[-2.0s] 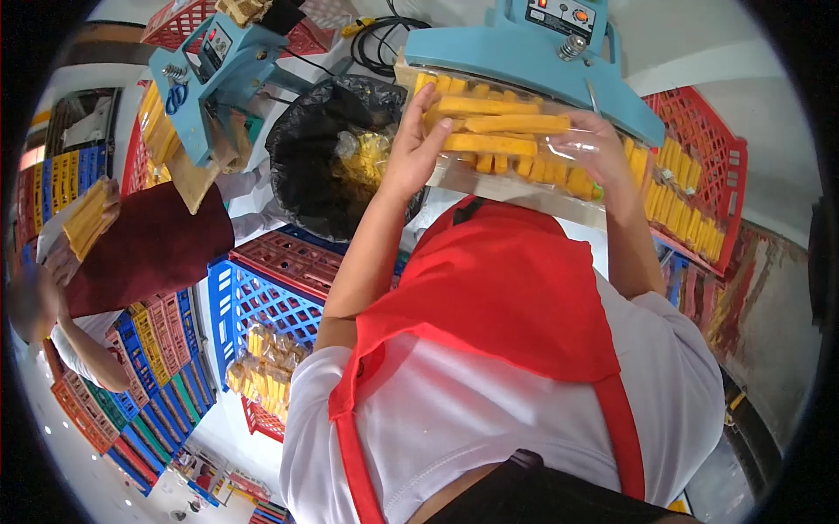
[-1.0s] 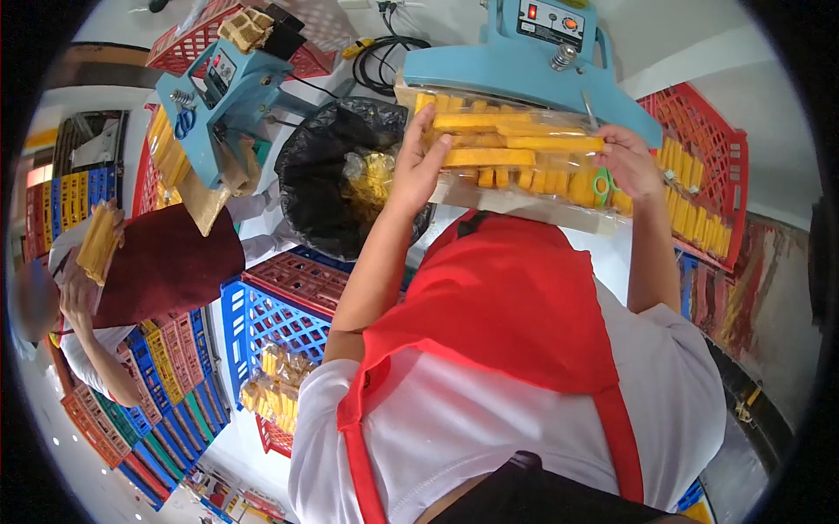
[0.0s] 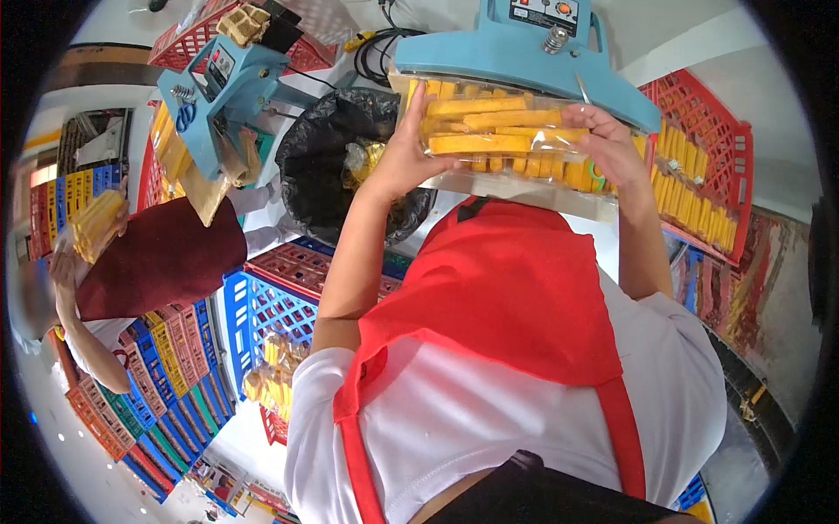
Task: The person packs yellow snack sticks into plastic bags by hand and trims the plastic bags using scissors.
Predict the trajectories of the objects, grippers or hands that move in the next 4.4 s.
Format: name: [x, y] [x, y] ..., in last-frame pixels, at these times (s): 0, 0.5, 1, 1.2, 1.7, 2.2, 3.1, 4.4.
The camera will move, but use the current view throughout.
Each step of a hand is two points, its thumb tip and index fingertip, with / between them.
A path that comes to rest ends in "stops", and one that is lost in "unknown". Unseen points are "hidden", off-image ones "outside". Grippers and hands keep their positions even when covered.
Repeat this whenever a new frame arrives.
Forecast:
single yellow snack stick: [543, 135] [560, 133] [566, 121] [553, 116] [607, 140] [583, 176] [614, 170] [572, 133]
right hand: [584, 137]/[569, 112] [609, 134]/[590, 113] [611, 136]/[599, 112] [595, 133]/[583, 106] [632, 125]/[623, 117] [559, 120]/[551, 134] [600, 120]/[587, 124] [609, 113]/[602, 115]

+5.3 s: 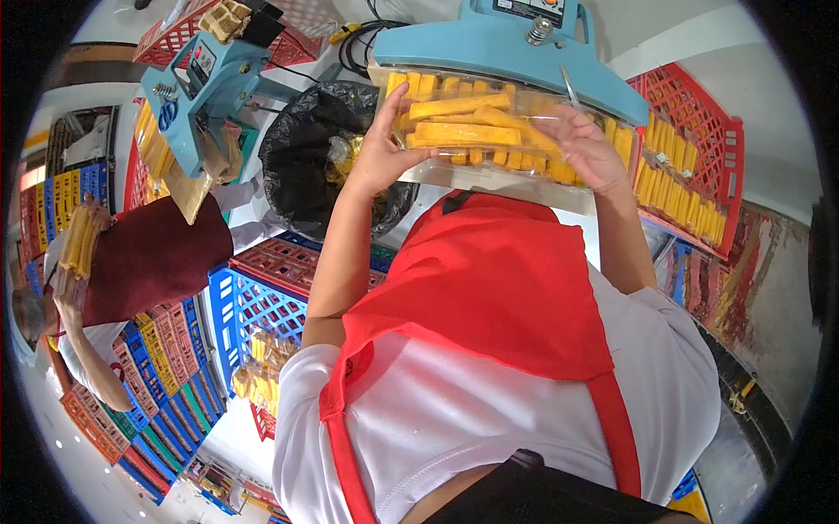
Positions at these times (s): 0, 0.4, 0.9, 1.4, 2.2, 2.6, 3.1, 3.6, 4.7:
clear plastic bag of yellow snack sticks: [477, 123] [478, 124] [479, 127] [418, 108] [220, 240] [206, 263] [212, 276] [213, 278] [233, 259]
single yellow snack stick: [520, 130] [520, 133] [499, 125] hidden hidden hidden hidden hidden hidden
left hand: [436, 152]/[407, 86] [437, 153]/[408, 86] [439, 158]/[415, 88] [388, 144]/[341, 92] [253, 274]/[232, 218] [212, 279]/[209, 247] [227, 307]/[204, 281] [231, 318]/[196, 296] [266, 292]/[194, 289]
right hand: [574, 141]/[557, 110] [561, 160]/[544, 136] [553, 132]/[540, 116] [492, 76]/[479, 68] [82, 248]/[69, 220] [220, 249]/[213, 231] [235, 231]/[232, 250] [238, 228]/[234, 253] [220, 214]/[206, 226]

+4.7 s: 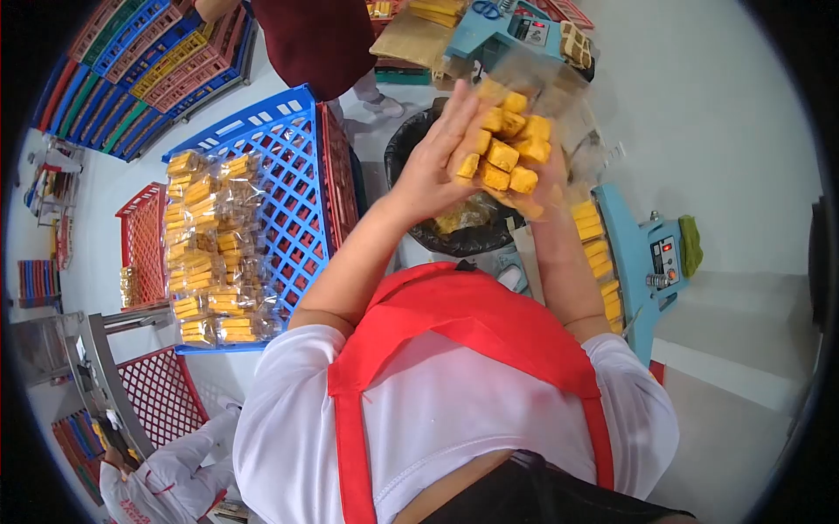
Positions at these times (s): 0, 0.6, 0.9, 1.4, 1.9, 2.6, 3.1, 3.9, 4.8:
clear plastic bag of yellow snack sticks: [509, 141] [475, 154] [420, 156] [439, 52] [434, 58] [431, 67] [440, 78] [443, 86] [428, 92]
green-handled scissors: [614, 342] [614, 342] [614, 342] [614, 342] [609, 345] [555, 160] [546, 166] [538, 167] [503, 182]
left hand: [490, 182]/[475, 99] [425, 141]/[470, 137] [397, 122]/[448, 108] [393, 37]/[428, 22] [374, 44]/[425, 19] [365, 49]/[408, 23] [379, 57]/[420, 33] [384, 67]/[427, 44] [366, 83]/[408, 54]
right hand: [547, 127]/[514, 105] [467, 139]/[448, 115] [532, 173]/[537, 151] [607, 346]/[626, 331] [605, 359]/[630, 335] [573, 204]/[575, 145] [564, 205]/[563, 151] [555, 209]/[555, 158] [502, 216]/[512, 166]

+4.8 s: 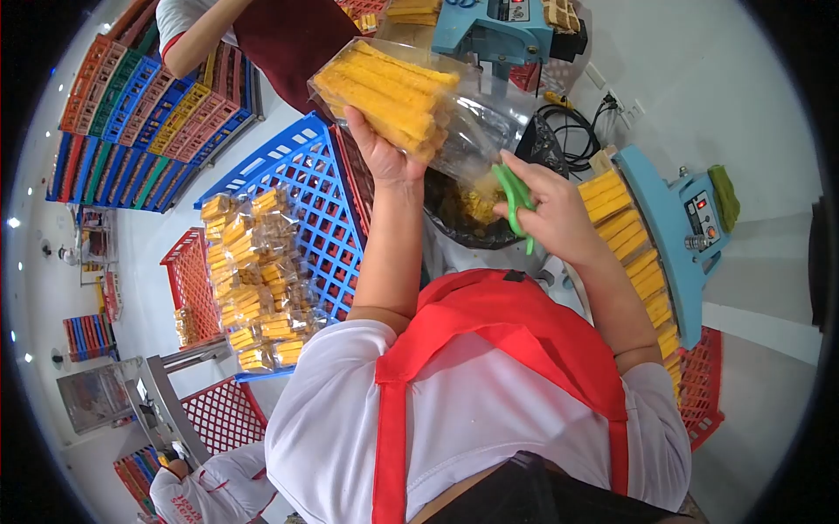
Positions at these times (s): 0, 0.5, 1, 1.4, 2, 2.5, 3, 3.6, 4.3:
clear plastic bag of yellow snack sticks: [406, 102] [381, 113] [364, 89] [379, 88] [378, 89] [459, 144] [426, 128] [468, 165] [403, 211]
green-handled scissors: [501, 173] [493, 142] [490, 133] [497, 145] [644, 272] hidden hidden hidden hidden
left hand: [343, 110]/[378, 70] [329, 120]/[351, 81] [315, 101]/[332, 67] [333, 94]/[349, 68] [335, 104]/[354, 71] [418, 115]/[456, 106] [392, 143]/[413, 117] [434, 143]/[476, 135] [383, 204]/[420, 189]
right hand: [506, 208]/[506, 155] [528, 168]/[509, 125] [527, 155]/[509, 137] [537, 163]/[519, 144] [638, 303]/[647, 274] [541, 182]/[548, 106] [426, 162]/[427, 127] [424, 127]/[428, 124] [403, 125]/[416, 100]

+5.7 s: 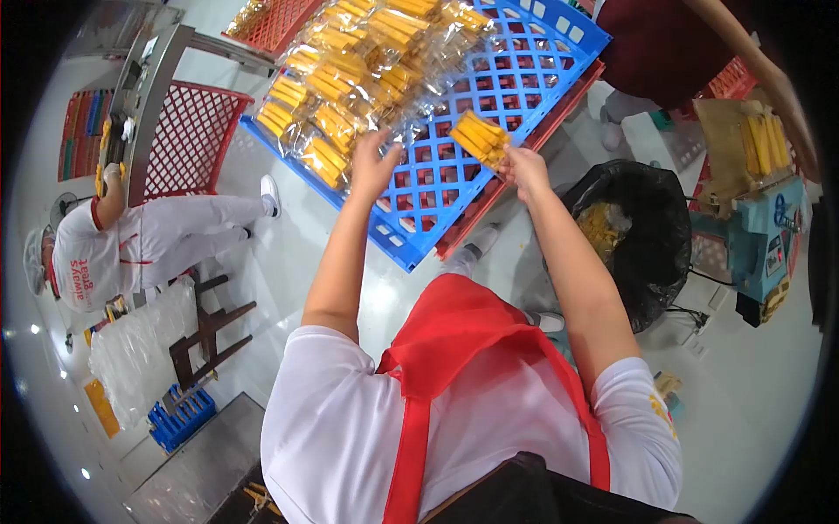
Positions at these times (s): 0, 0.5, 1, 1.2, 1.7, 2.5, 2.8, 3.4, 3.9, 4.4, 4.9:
clear plastic bag of yellow snack sticks: hidden [338, 32] [658, 269] [710, 311] [779, 323] [723, 408] [728, 384] [721, 332] [706, 316] [734, 300] [734, 317]
green-handled scissors: hidden hidden hidden hidden hidden outside hidden hidden hidden [594, 453] [593, 456]
left hand: [398, 148]/[388, 133] [348, 39]/[330, 22] [694, 143]/[692, 132] unknown
right hand: [506, 145]/[504, 153] [560, 229]/[558, 223] [681, 245]/[644, 210] [727, 317]/[699, 260] [743, 386]/[763, 330] [729, 389]/[742, 345] [738, 398]/[754, 350] [734, 342]/[731, 291] [686, 414]/[696, 395] [581, 462]/[592, 465] [575, 468]/[595, 463]

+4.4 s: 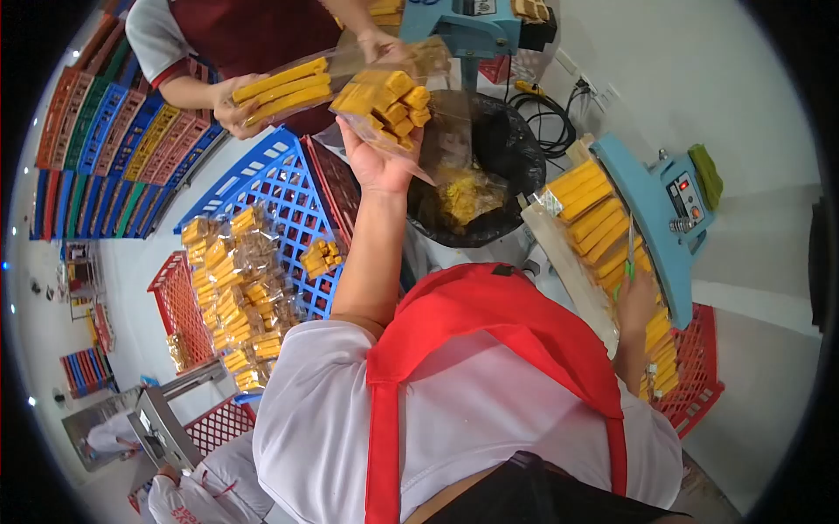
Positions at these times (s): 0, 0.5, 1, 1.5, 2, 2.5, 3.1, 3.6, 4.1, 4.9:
clear plastic bag of yellow snack sticks: [391, 107] [397, 109] [393, 105] [381, 110] [374, 120] [326, 129] [311, 130] [334, 125] [390, 109] [415, 168]
green-handled scissors: [629, 259] [628, 262] [526, 204] [494, 189] [476, 170] [433, 183] [454, 150] [608, 191] [632, 261] hidden
left hand: [335, 117]/[369, 82] [338, 117]/[372, 82] [325, 120]/[360, 80] [312, 127]/[343, 85] [312, 136]/[341, 98] [272, 157]/[289, 117] [266, 157]/[276, 122] [278, 149]/[300, 107] [346, 109]/[372, 78] [378, 184]/[408, 152]
right hand: [628, 280]/[640, 266] [626, 290]/[636, 262] [539, 258]/[544, 208] [514, 224]/[511, 171] [499, 209]/[495, 166] [491, 196]/[461, 170] [510, 153]/[495, 141] [617, 216]/[615, 178] [636, 287]/[641, 260] [414, 186]/[426, 111]

